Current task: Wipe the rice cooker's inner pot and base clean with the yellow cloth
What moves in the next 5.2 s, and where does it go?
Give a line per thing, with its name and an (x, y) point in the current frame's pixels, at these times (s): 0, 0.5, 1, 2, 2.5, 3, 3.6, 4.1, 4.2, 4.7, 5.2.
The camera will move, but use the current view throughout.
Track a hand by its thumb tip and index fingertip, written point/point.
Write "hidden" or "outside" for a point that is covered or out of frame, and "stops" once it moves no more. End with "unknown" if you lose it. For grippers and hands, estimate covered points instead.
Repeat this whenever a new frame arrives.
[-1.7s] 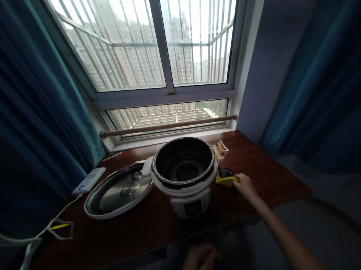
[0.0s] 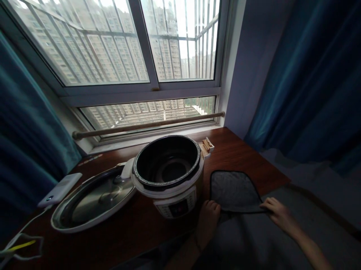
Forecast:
yellow cloth with grey back: (235, 192) (234, 183) (228, 179) (227, 178) (225, 178) (225, 176) (221, 177) stops
left hand: (219, 208)/(221, 212) (224, 185)/(224, 174) (232, 205)/(224, 187) unknown
right hand: (268, 210)/(259, 208) (243, 176)/(246, 167) (232, 181)/(233, 172) (217, 170)/(219, 169) (226, 170)/(228, 169) (225, 166)/(226, 163) (170, 195)/(167, 172) (187, 163)/(188, 149) (188, 159)/(192, 146) (189, 153)/(190, 142) (153, 226)/(147, 218)

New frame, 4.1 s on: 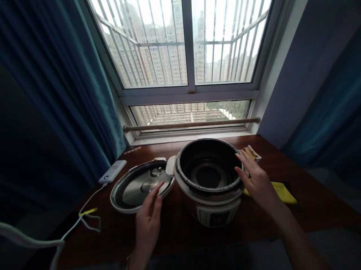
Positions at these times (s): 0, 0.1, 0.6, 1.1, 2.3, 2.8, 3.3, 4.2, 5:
rice cooker lid: (142, 186) (142, 186) (142, 186) (142, 186) (104, 199) (85, 187) (152, 139) (209, 157) (213, 167)
left hand: (162, 196)/(162, 184) (177, 181)/(174, 166) (192, 190)/(184, 171) (142, 227)/(145, 218) unknown
right hand: (236, 170)/(235, 155) (235, 166)/(236, 152) (233, 159)/(231, 147) (212, 233)/(201, 221) (131, 209)/(136, 196) (128, 202)/(131, 192) (242, 144)/(233, 145) (243, 137)/(237, 136) (245, 148)/(236, 146)

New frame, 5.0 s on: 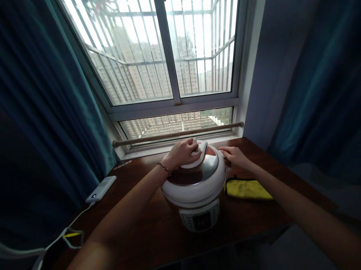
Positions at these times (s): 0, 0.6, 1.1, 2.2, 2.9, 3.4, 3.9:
left hand: (201, 153)/(196, 150) (202, 157)/(200, 148) (196, 159)/(196, 147) (199, 155)/(191, 145) (199, 155)/(191, 146) (180, 156)/(179, 142) (157, 214)/(151, 201)
right hand: (222, 151)/(216, 150) (224, 157)/(220, 151) (223, 159)/(220, 155) (216, 149)/(212, 144) (223, 152)/(220, 152) (221, 151)/(221, 150) (232, 193)/(237, 184)

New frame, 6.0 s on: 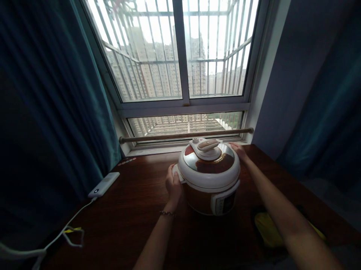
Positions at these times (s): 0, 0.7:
rice cooker lid: (209, 163) (220, 165)
rice cooker base with inner pot: (210, 197) (218, 203)
left hand: (176, 171)/(176, 165) (187, 158)/(190, 155)
right hand: (231, 145)/(227, 145) (256, 159)/(251, 155)

